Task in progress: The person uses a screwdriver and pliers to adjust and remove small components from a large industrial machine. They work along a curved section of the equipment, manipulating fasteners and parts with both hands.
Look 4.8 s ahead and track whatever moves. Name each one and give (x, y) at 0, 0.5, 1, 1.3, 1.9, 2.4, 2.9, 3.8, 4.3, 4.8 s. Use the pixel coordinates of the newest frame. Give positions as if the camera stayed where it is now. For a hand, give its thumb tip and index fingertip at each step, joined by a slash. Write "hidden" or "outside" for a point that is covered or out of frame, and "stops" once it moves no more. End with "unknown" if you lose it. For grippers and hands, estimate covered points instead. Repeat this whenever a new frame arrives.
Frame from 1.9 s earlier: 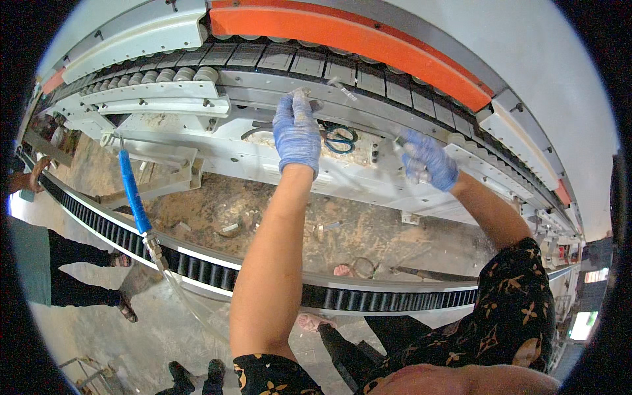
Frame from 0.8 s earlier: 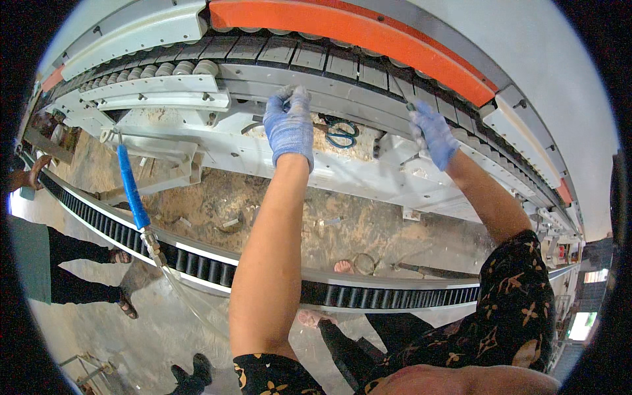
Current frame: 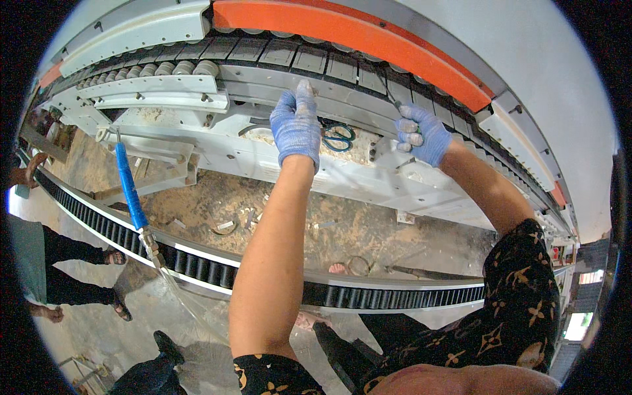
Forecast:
green-handled screwdriver: (396, 104) (403, 96) (400, 89) (406, 91) (402, 90) (403, 88) (422, 105) (408, 91) stops
left hand: (305, 82)/(314, 97) (301, 82)/(311, 96) (297, 83)/(307, 93) (290, 84)/(299, 93) (290, 84)/(298, 96) (292, 82)/(301, 94) (294, 80)/(303, 91) (290, 82)/(299, 89) (295, 85)/(302, 99) (294, 82)/(303, 94)
right hand: (403, 107)/(402, 109) (405, 107)/(398, 93) (410, 103)/(402, 86) (421, 109)/(411, 93) (412, 106)/(404, 88) (414, 100)/(405, 82) (432, 123)/(425, 104) (419, 106)/(410, 88) stops

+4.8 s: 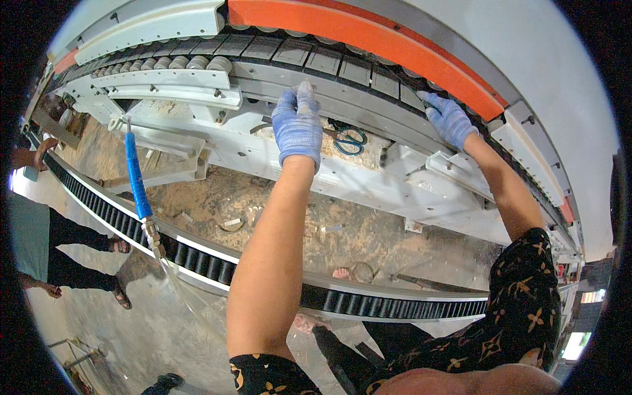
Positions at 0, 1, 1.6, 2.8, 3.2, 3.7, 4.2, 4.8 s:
green-handled screwdriver: (418, 95) (417, 99) (420, 98) (415, 105) (400, 101) (401, 106) (411, 111) (385, 99)
left hand: (307, 83)/(316, 94) (310, 83)/(317, 96) (309, 84)/(316, 94) (321, 86)/(329, 97) stops
right hand: (429, 110)/(421, 94) (429, 116)/(422, 99) (436, 115)/(423, 98) (417, 109)/(416, 109) (404, 105)/(408, 111) (410, 109)/(414, 118) (413, 115)/(411, 112) (385, 98)/(392, 112)

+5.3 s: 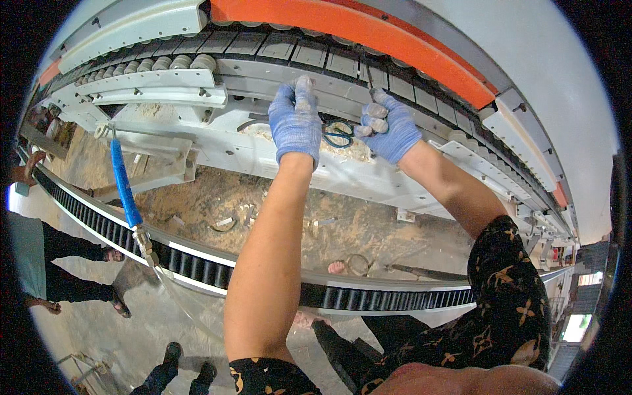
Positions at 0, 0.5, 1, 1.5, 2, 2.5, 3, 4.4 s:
green-handled screwdriver: (372, 92) (409, 98) (394, 96) (389, 98) (397, 103) (385, 95) (383, 96) (385, 127)
left hand: (306, 78)/(313, 88) (307, 78)/(314, 88) (307, 77)/(315, 92) (313, 78)/(321, 94) (306, 77)/(314, 88) (310, 79)/(315, 89) (311, 79)/(317, 92) (273, 73)/(288, 81)
right hand: (380, 91)/(383, 106) (409, 97)/(410, 100) (400, 98)/(399, 100) (395, 98)/(397, 105) (401, 105)/(395, 102) (388, 93)/(387, 98) (388, 98)/(383, 94) (397, 135)/(381, 123)

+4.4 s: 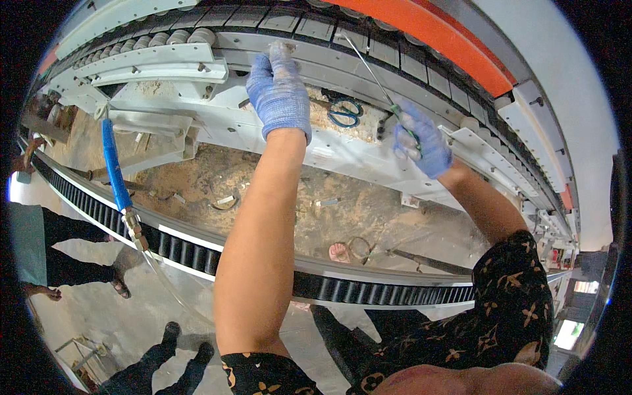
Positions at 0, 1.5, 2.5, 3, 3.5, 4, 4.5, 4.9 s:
green-handled screwdriver: (394, 108) (421, 88) (432, 75) (424, 75) (430, 72) (421, 69) stops
small thin shiny strip: (287, 47) (351, 72) (330, 75) (327, 74) (327, 74) (334, 74) (331, 73) (340, 73)
left hand: (273, 45)/(290, 54) (345, 76)/(337, 84) (346, 81)/(331, 80) (338, 81)/(327, 80) (340, 81)/(327, 78) (343, 81)/(330, 77) (343, 80)/(330, 78) (346, 82)/(334, 80)
right hand: (407, 117)/(390, 103) (423, 102)/(420, 87) (445, 91)/(439, 74) (429, 84)/(423, 68) (446, 88)/(439, 72) (429, 80)/(422, 65) (438, 85)/(431, 71) (428, 84)/(422, 71)

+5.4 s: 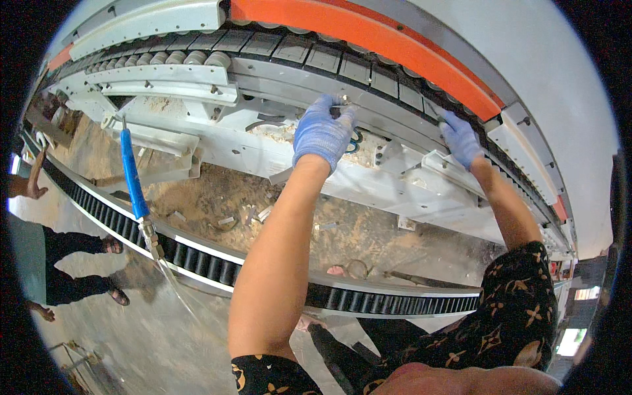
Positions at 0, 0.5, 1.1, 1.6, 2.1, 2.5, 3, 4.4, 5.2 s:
green-handled screwdriver: (437, 114) (418, 100) (423, 104) (438, 114) (443, 112) (420, 105) (419, 108) (413, 121) (417, 109)
right hand: (443, 123)/(438, 108) (424, 109)/(418, 96) (430, 115)/(425, 100) (441, 120)/(437, 104) (443, 120)/(439, 105) (428, 110)/(421, 103) (426, 109)/(429, 113) (424, 128)/(412, 121) (421, 107)/(415, 106)

